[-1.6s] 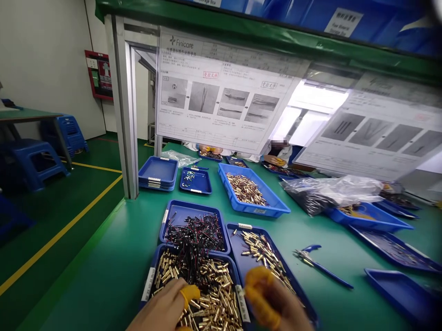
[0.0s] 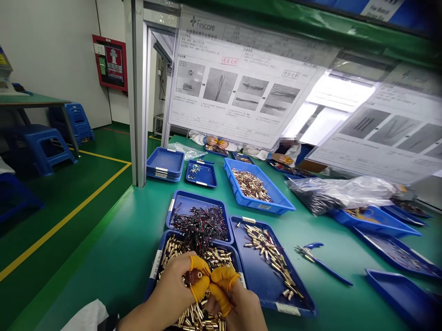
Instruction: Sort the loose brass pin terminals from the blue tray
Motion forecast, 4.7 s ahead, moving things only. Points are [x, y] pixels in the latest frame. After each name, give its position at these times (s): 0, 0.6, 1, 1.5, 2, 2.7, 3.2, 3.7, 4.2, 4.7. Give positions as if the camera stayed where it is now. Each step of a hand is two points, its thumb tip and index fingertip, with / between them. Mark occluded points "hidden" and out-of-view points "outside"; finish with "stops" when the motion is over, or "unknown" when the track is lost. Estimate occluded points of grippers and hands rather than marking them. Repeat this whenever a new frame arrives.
brass terminal sleeve: [199, 274] [191, 270] [201, 267] [204, 269] [214, 278] [212, 289] [251, 258] hidden hidden hidden
black and red wire: [208, 288] [213, 271] [219, 290] [212, 274] hidden hidden hidden hidden hidden hidden
black and red wire: hidden hidden hidden hidden hidden hidden hidden [226, 270] [212, 274] [214, 280]
left hand: [203, 278]/[207, 285] [204, 272]/[209, 270] [203, 273]/[207, 263] [203, 272]/[208, 267] [206, 284]/[212, 284] [198, 292]/[205, 291] [198, 276]/[206, 272] [199, 303]/[213, 302] [203, 273]/[212, 271] [208, 276]/[210, 280]
right hand: [215, 290]/[215, 298] [219, 279]/[216, 278] [217, 279]/[215, 285] [215, 281]/[211, 287] [214, 284]/[220, 292] [209, 285]/[213, 280] [253, 257]/[255, 254] [235, 266]/[229, 271] [211, 280]/[212, 280] [217, 276]/[212, 283]

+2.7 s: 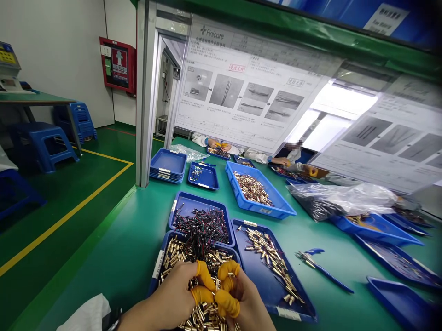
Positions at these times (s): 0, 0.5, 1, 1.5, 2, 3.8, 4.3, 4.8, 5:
brass terminal sleeve: [215, 291] [253, 261] hidden hidden hidden hidden hidden hidden hidden
brass terminal sleeve: hidden hidden hidden [206, 271] [207, 275] [214, 283] [233, 271] [250, 260] [256, 256]
black and red wire: hidden hidden [228, 273] [214, 276] [217, 281] hidden hidden hidden hidden
left hand: [200, 293]/[208, 292] [200, 277]/[208, 274] [201, 304]/[215, 303] [205, 274]/[214, 272] [210, 277]/[212, 281] [204, 286]/[211, 297] unknown
right hand: [213, 286]/[216, 282] [255, 259]/[257, 257] [237, 269]/[230, 273] [214, 281]/[214, 281] [220, 277]/[215, 285] [208, 287]/[217, 286] [210, 300]/[219, 308] [252, 273]/[251, 269] [259, 261]/[253, 255]

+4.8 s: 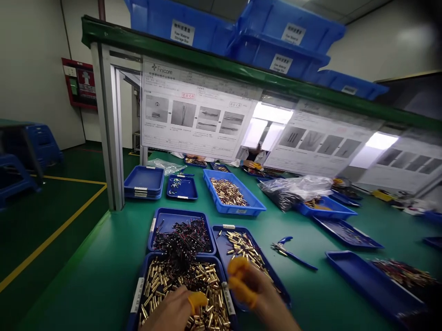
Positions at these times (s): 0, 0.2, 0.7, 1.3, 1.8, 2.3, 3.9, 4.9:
brass terminal sleeve: hidden hidden hidden [187, 295] [184, 287] [182, 283] [185, 290] [194, 301]
black and red wire: hidden hidden hidden [195, 298] [194, 288] [195, 299] [192, 296] hidden
left hand: outside/[203, 325] outside/[195, 329] [186, 306]/[196, 305] [195, 298]/[194, 295] [194, 285]/[190, 284] [190, 278]/[185, 282] [186, 294]/[189, 289] [188, 305]/[195, 304]
right hand: [227, 279]/[228, 275] [235, 265]/[230, 260] [212, 278]/[207, 282] [201, 310]/[196, 312] [197, 291]/[195, 296] [193, 297]/[204, 316] [194, 300]/[197, 316] [199, 304]/[202, 312]

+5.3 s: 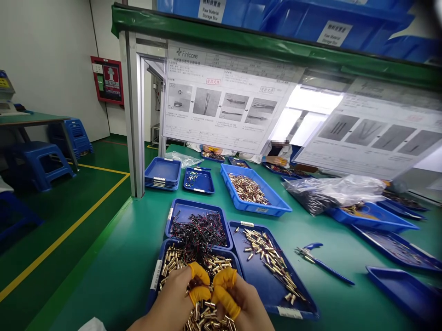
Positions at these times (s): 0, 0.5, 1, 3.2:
brass terminal sleeve: [210, 288] [232, 268] [249, 252] hidden

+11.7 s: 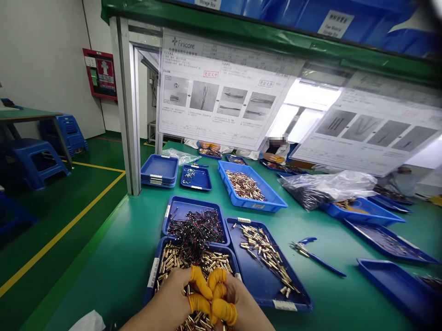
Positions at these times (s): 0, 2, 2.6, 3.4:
brass terminal sleeve: hidden [206, 278] [201, 271] [209, 285]
left hand: [214, 295]/[206, 298] [211, 285]/[205, 278] [201, 277]/[204, 272] [196, 283]/[204, 299]

